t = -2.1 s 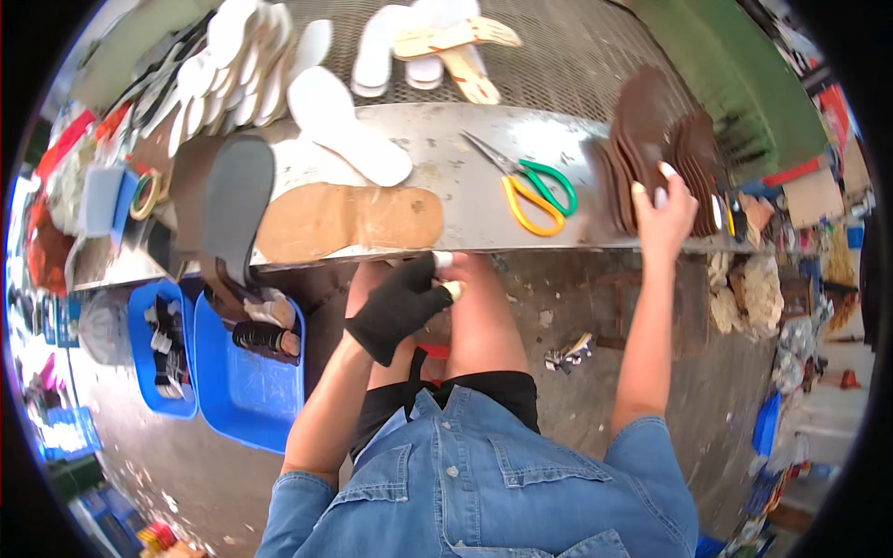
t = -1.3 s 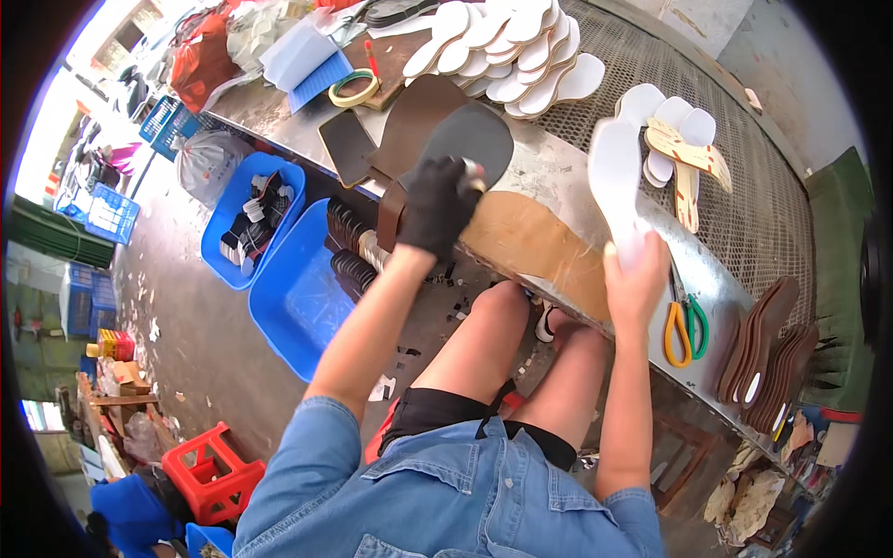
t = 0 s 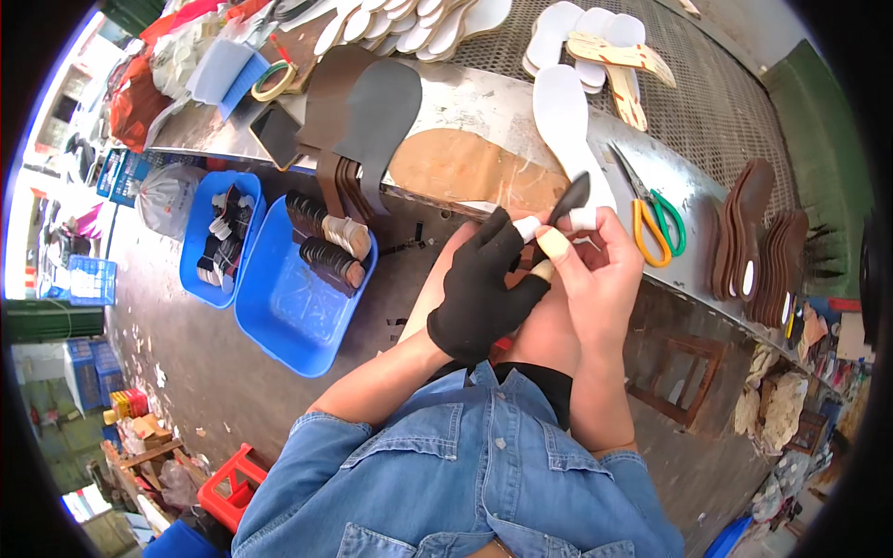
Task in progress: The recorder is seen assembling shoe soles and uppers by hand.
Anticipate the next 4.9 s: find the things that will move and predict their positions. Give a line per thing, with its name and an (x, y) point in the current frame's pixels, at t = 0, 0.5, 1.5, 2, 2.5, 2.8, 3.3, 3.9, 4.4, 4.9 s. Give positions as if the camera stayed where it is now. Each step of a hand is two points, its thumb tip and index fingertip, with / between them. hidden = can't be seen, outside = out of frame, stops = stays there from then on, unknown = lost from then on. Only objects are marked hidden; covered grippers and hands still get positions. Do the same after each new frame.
white insole board with printed cream underside: (569, 139) (569, 139) (569, 139) (650, 177) (558, 236) (556, 236) (600, 176) (554, 177) (575, 188) (532, 168)
brown leather cover with grey backing: (569, 204) (598, 243) (502, 210) (521, 190) (549, 139) (562, 139) (538, 173) (490, 167) (503, 156) (458, 190)
brown leather cover with grey backing: (561, 209) (445, 179) (379, 126) stops
left hand: (537, 264)/(539, 222) (371, 169)/(382, 154) (468, 172)/(495, 175) (473, 145)/(501, 156) (482, 140)/(512, 182) (502, 161)/(510, 176) (528, 162)/(536, 127) (524, 214)/(539, 184) (554, 245)/(554, 210) (558, 234)/(551, 193)
right hand: (543, 238)/(561, 232) (686, 268)/(677, 236) (579, 178)/(586, 165) (666, 201)/(665, 172) (585, 280)/(587, 260) (584, 273)/(589, 266) (599, 276)/(582, 254) (571, 255)/(555, 243) (590, 242)/(590, 185) (583, 217)/(603, 190)

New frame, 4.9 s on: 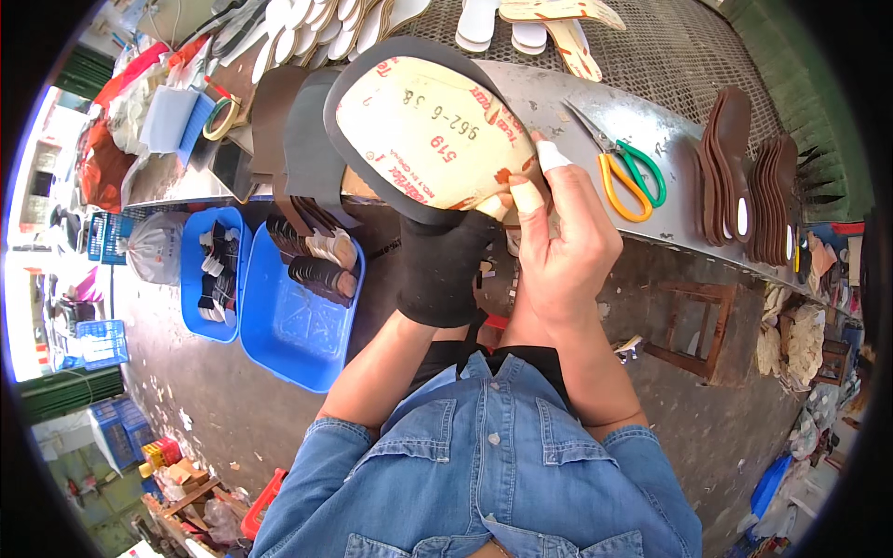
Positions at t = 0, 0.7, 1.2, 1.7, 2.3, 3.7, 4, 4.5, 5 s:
white insole board with printed cream underside: (446, 146) (501, 172) (477, 171) (525, 247) (504, 108) (463, 75) (479, 104) (480, 137) (526, 201)
brown leather cover with grey backing: (384, 188) (419, 164) (407, 166) (478, 219) (489, 241) (479, 205) (484, 240) (432, 258) (437, 299)
left hand: (502, 209)/(488, 166) (501, 248)/(500, 183) (490, 232)/(488, 182) (449, 193)/(446, 145) (479, 197)/(481, 182) (477, 188)/(474, 172) (483, 196)/(475, 182) (458, 206)/(456, 143) (467, 261)/(491, 178)
right hand: (524, 185)/(541, 150) (555, 138)/(536, 157) (518, 178)/(528, 185) (568, 173)/(541, 189) (487, 223)/(499, 175) (505, 204)/(506, 197) (511, 199)/(526, 200) (568, 161)/(567, 150) (614, 192)/(634, 177)

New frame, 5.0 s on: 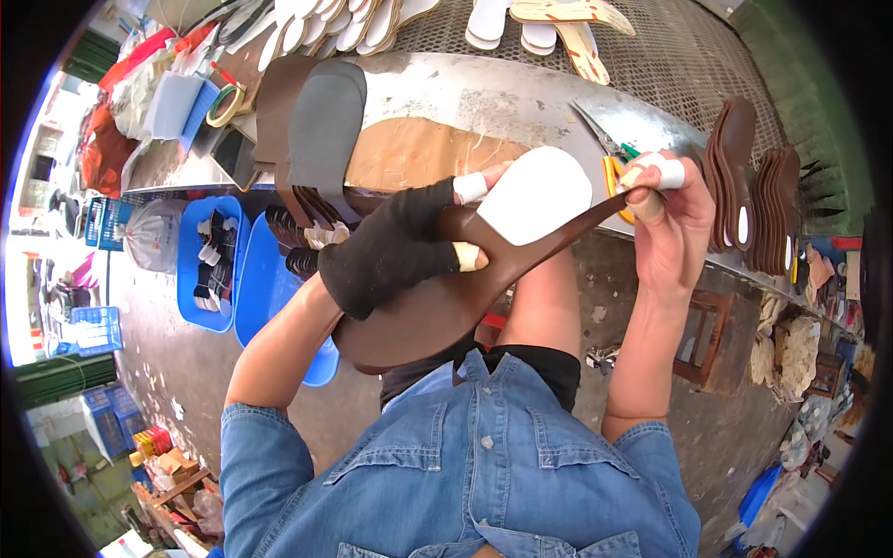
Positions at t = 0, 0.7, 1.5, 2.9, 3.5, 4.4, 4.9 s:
white insole board with printed cream underside: (533, 198) (550, 209) (597, 126) (511, 243) (498, 259) (495, 225) (487, 233)
brown leather cover with grey backing: (440, 293) (451, 282) (521, 90) (549, 113) (546, 116) (477, 98) (451, 102)
left hand: (471, 256)/(498, 174) (467, 257)/(516, 184) (505, 162)/(513, 167) (539, 166)/(541, 166) (524, 179)/(528, 174) (484, 157)/(491, 145) (447, 133)/(471, 126)
right hand: (621, 193)/(641, 179) (636, 217)/(662, 199) (627, 170)/(655, 169) (569, 181)/(580, 174) (523, 249)/(530, 224) (541, 222)/(554, 207) (520, 211)/(528, 215)

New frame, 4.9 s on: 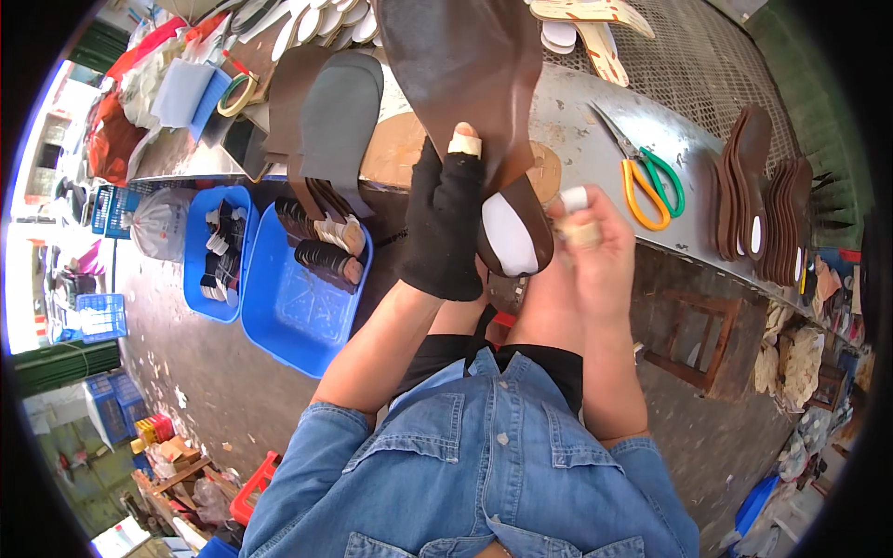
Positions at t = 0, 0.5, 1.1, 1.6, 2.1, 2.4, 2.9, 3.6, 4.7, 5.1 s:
white insole board with printed cream underside: (508, 234) (528, 220) (536, 198) (483, 136) (524, 169) (529, 172) (542, 159) (581, 173) (603, 181) (557, 121)
brown leather cover with grey backing: (474, 98) (437, 108) (396, 149) (442, 116) (478, 154) (478, 153) (496, 144) (532, 161) (589, 150) (557, 98)
left hand: (470, 130)/(493, 123) (514, 164)/(522, 146) (507, 165)/(523, 150) (464, 151)/(497, 156) (498, 168)/(511, 150) (518, 182)/(521, 167) (528, 178)/(541, 173) (553, 232)/(557, 209) (593, 219)/(595, 199) (553, 186)/(553, 145)
right hand: (542, 213)/(549, 217) (553, 210)/(559, 221) (566, 193)/(552, 190) (569, 201)/(574, 174) (554, 255)/(554, 254) (566, 168)/(551, 189) (578, 221)/(562, 215) (606, 198)/(583, 174) (647, 158)/(598, 149) (592, 154)/(597, 127)

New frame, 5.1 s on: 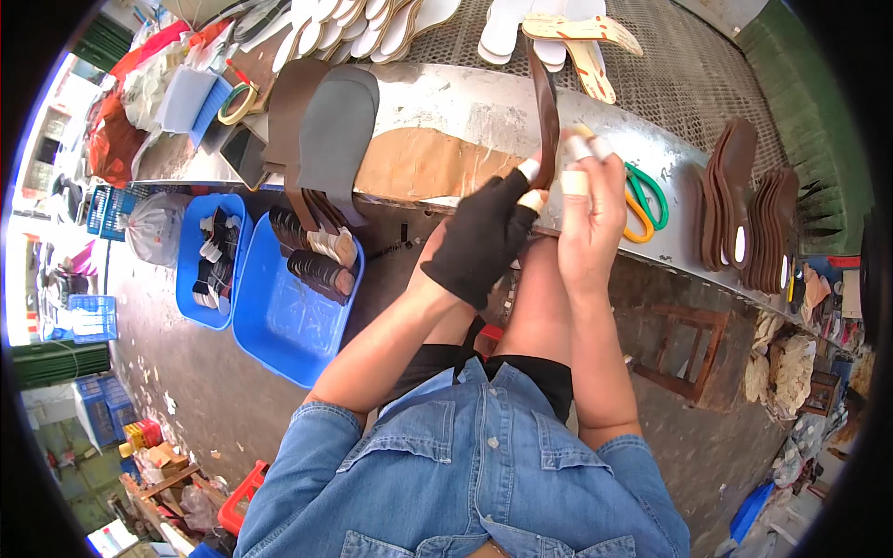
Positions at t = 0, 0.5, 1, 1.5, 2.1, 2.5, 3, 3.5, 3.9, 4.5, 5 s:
white insole board with printed cream underside: (544, 139) (543, 133) (547, 140) (542, 146) (532, 179) (530, 187) (560, 195) (532, 203) (545, 209) (503, 165) (482, 129)
brown leather cover with grey backing: (544, 119) (544, 112) (548, 115) (542, 126) (517, 153) (507, 154) (533, 182) (538, 103) (515, 217) (475, 149) (515, 124)
left hand: (539, 201)/(540, 162) (519, 195)/(525, 143) (515, 198)/(521, 144) (526, 203)/(526, 165) (533, 211)/(532, 173) (509, 191)/(531, 191) (510, 214)/(515, 223) (493, 149)/(517, 160) (491, 167)/(519, 180) (492, 198)/(496, 194) (500, 191)/(495, 163)
right hand: (576, 171)/(581, 145) (537, 172)/(549, 165) (543, 170)/(552, 169) (538, 174)/(548, 172) (529, 181)/(574, 148) (568, 172)/(560, 170) (588, 168)/(566, 154) (533, 215)/(526, 205) (593, 160)/(554, 160) (580, 179)/(537, 190) (532, 227)/(534, 195)

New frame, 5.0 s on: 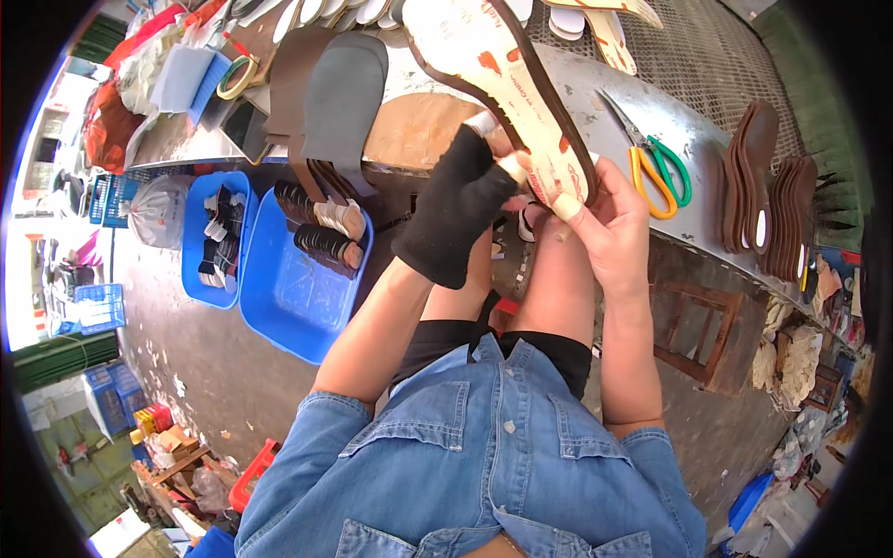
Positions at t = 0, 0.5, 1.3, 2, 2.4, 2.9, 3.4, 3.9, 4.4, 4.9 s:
white insole board with printed cream underside: (505, 91) (476, 107) (464, 220) (458, 241) (441, 268) (437, 280) (438, 268) (447, 249) (526, 269) hidden
brown leather cover with grey backing: (541, 86) (518, 114) (369, 210) (365, 239) (378, 230) (375, 234) (368, 226) (332, 274) (434, 199) (763, 145)
scissors with green and yellow handles: (646, 153) (646, 153) (630, 197) (538, 297) (539, 300) (539, 315) (540, 312) (539, 300) (634, 169) (644, 149)
left hand: (528, 158)/(520, 128) (533, 202)/(526, 146) (461, 250)/(445, 180) (461, 262)/(434, 209) (428, 274)/(432, 226) (420, 288)/(434, 235) (431, 281)/(428, 225) (467, 279)/(426, 211) (518, 278)/(517, 215) (568, 234)/(577, 202)
right hand: (560, 197)/(560, 164) (570, 205)/(571, 169) (631, 244)/(638, 214) (546, 336)/(565, 305) (548, 334)/(569, 295) (544, 352)/(564, 314) (544, 350)/(566, 313) (540, 335)/(562, 302) (637, 192)/(659, 182) (742, 200)/(766, 182)

